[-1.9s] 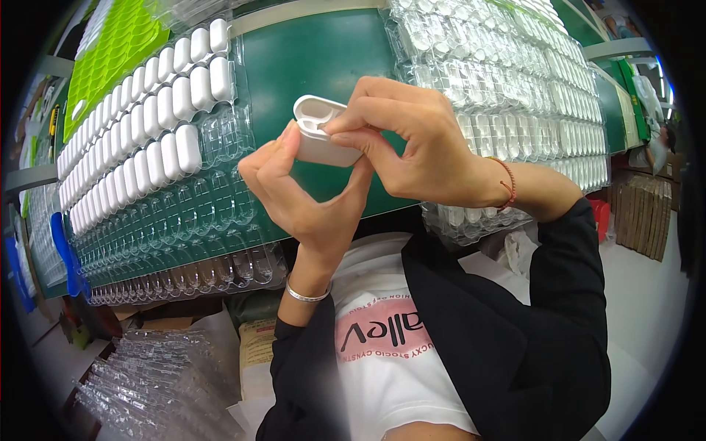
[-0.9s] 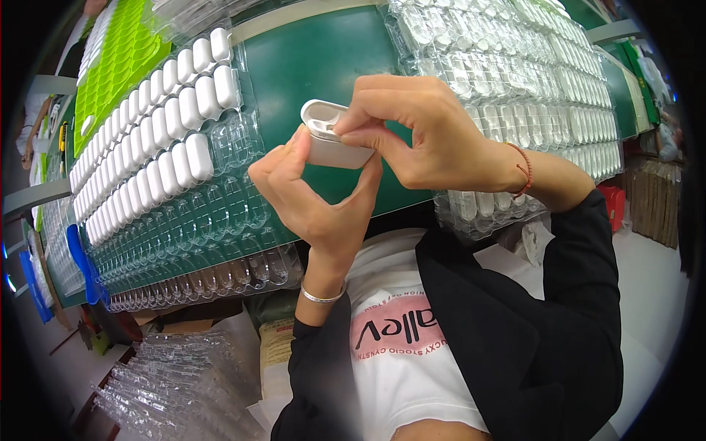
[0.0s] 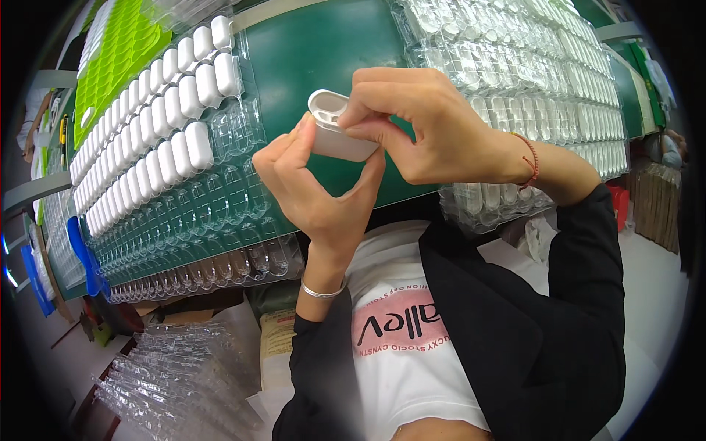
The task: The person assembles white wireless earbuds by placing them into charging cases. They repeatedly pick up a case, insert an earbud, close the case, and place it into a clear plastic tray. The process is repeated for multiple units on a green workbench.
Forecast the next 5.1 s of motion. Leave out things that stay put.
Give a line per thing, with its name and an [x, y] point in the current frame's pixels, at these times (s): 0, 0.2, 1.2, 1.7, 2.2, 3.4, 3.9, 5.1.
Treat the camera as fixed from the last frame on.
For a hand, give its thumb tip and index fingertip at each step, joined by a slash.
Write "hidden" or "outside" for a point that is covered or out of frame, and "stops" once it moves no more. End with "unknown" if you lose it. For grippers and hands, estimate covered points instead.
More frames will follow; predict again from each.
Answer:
white earbud charging case: [342, 131] [344, 131] [369, 284] [371, 280] [366, 247] [377, 285] [374, 278] [72, 139]
left hand: [365, 144]/[315, 120] [364, 140]/[315, 114] [361, 278]/[359, 247] [363, 291]/[364, 271] [373, 268]/[374, 261] [352, 259]/[324, 202] [354, 277]/[336, 217] [72, 150]/[70, 138]
right hand: [362, 130]/[360, 126] [363, 126]/[359, 122] [394, 271]/[377, 253] [388, 282]/[375, 267] [379, 272]/[377, 258] [388, 279]/[381, 250] [380, 266]/[380, 238] [339, 189]/[322, 170]

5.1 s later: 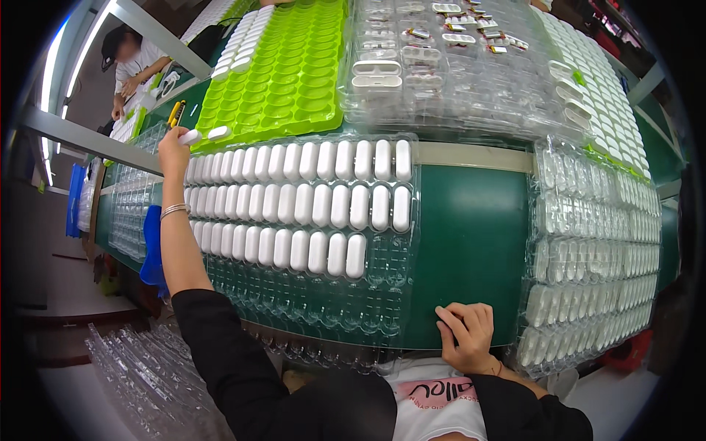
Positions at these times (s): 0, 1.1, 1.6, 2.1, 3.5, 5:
white charging case body: [355, 256] [339, 243] [478, 335] [501, 329] stops
white charging case lid: hidden hidden hidden [556, 311] [525, 321] [516, 309]
left hand: [184, 144]/[186, 132] [340, 248]/[325, 244] [470, 342]/[469, 316] [495, 336]/[497, 304] [497, 341]/[495, 311] [495, 339]/[489, 314]
right hand: [444, 325]/[441, 310] [467, 392]/[461, 387] [617, 287]/[622, 283] [563, 311]/[557, 302] [525, 330]/[527, 319] [516, 323]/[518, 317]

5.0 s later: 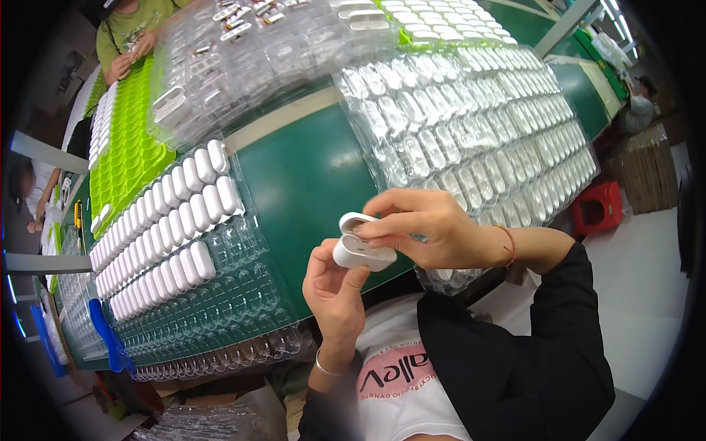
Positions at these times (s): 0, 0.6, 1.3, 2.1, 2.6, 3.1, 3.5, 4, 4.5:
white charging case body: [363, 254] [295, 135] [177, 90] hidden hidden hidden hidden hidden hidden
white charging case lid: [363, 225] [292, 110] [169, 80] hidden hidden hidden hidden hidden hidden
white charging case body: [203, 261] [203, 261] [203, 261] [299, 298] [352, 274] [367, 258] [374, 255] [379, 249] [375, 255]
white charging case lid: hidden hidden hidden hidden [541, 193] [409, 222] [399, 233] [394, 227] [390, 229]
left hand: [365, 267]/[345, 245] [353, 251]/[335, 229] [295, 307]/[284, 297] [299, 304]/[267, 275] [359, 285]/[333, 248] [367, 270]/[346, 233] [373, 269]/[354, 230] [384, 262]/[362, 229] [377, 268]/[358, 232]
right hand: [379, 239]/[365, 231] [314, 136]/[301, 129] [169, 74]/[176, 69] [528, 187]/[533, 189] [537, 197]/[545, 195] [417, 227]/[406, 216] [403, 242]/[395, 231] [402, 240]/[400, 234] [399, 243]/[397, 237]

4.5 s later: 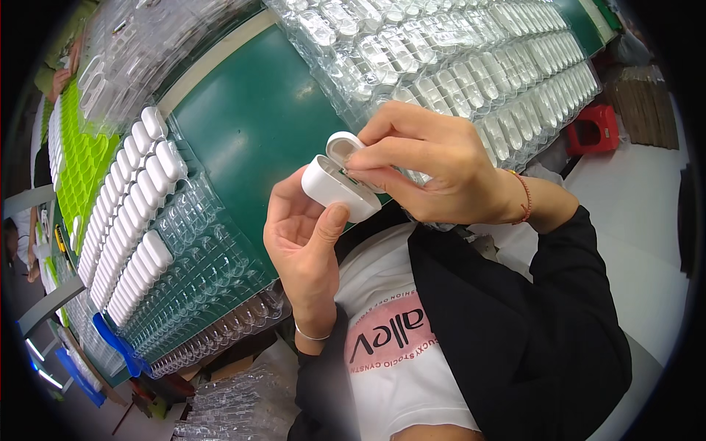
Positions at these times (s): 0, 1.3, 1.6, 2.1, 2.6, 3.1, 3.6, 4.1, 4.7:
white charging case body: [340, 190] [290, 170] outside outside hidden hidden hidden hidden hidden
white charging case lid: [352, 153] [281, 134] outside outside hidden hidden hidden hidden hidden
white charging case body: [171, 160] [171, 160] [171, 160] [171, 160] [171, 160] [152, 162] [286, 241] [314, 203] [317, 195]
white charging case lid: hidden hidden hidden hidden hidden hidden [384, 112] [340, 162] [345, 153]
left hand: [342, 207]/[315, 164] [308, 185]/[275, 165] [303, 188]/[275, 161] [232, 255]/[218, 241] [172, 153]/[157, 142] [153, 176]/[130, 153] [285, 256]/[256, 220] [333, 215]/[300, 185] [334, 210]/[302, 177]
right hand: [368, 169]/[362, 163] [328, 187]/[301, 169] outside outside [441, 3]/outside [541, 102]/[545, 101] [400, 129]/[377, 97] [361, 185]/[329, 153] [362, 177]/[331, 150]

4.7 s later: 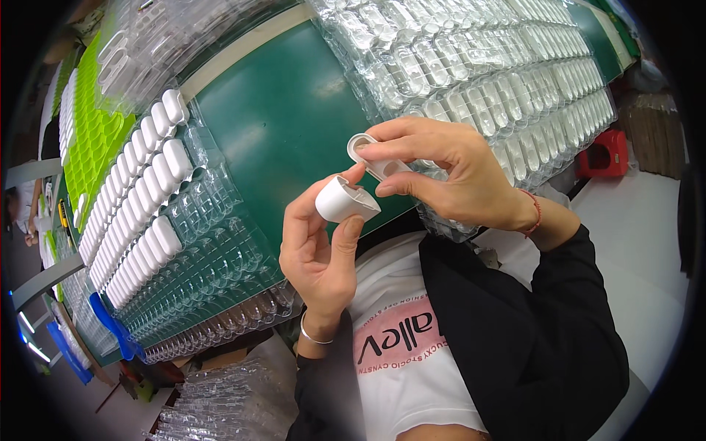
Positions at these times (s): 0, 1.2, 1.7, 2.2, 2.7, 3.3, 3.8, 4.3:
white charging case body: [346, 200] [347, 203] [359, 198] [356, 207] [274, 177] [119, 36] [124, 36] hidden
white charging case lid: [378, 161] [371, 165] [366, 161] [356, 169] [259, 145] [114, 29] [118, 29] hidden
white charging case body: [168, 235] [168, 235] [168, 235] [168, 235] [168, 235] [168, 235] [168, 235] [151, 247]
left hand: [360, 215]/[330, 179] [338, 215]/[326, 177] [360, 213]/[342, 181] [357, 228]/[331, 191] [305, 212]/[273, 188] [266, 264]/[245, 255] [211, 262]/[200, 260] [157, 264]/[135, 250]
right hand: [390, 185]/[364, 156] [386, 178]/[360, 156] [393, 185]/[364, 167] [395, 179]/[354, 172] [322, 172]/[307, 165] [135, 24]/[128, 30] [132, 18]/[126, 22] [516, 16]/[500, 9]

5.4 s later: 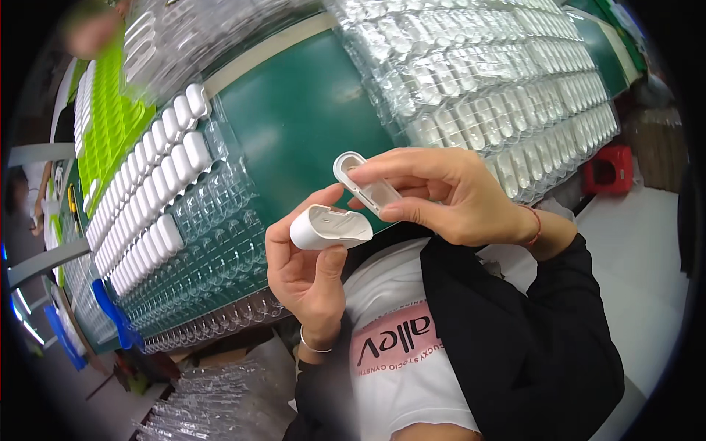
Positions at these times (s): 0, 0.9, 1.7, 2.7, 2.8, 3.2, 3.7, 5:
white charging case body: [331, 228] [340, 233] [354, 213] [360, 217] [359, 223] [346, 196] [331, 66] hidden
white charging case lid: [367, 184] [364, 185] [364, 178] [363, 182] [363, 188] [347, 165] [322, 37] hidden
left hand: [339, 238]/[307, 204] [348, 247]/[321, 218] [349, 227]/[335, 196] [362, 237]/[340, 208] [361, 239]/[340, 211] [353, 212]/[330, 197] [361, 191]/[347, 167] [175, 237]/[162, 237]
right hand: [391, 211]/[358, 175] [381, 211]/[353, 181] [379, 198]/[361, 181] [392, 190]/[362, 186] [393, 190]/[360, 190] [383, 211]/[364, 192] [363, 59]/[355, 50] outside

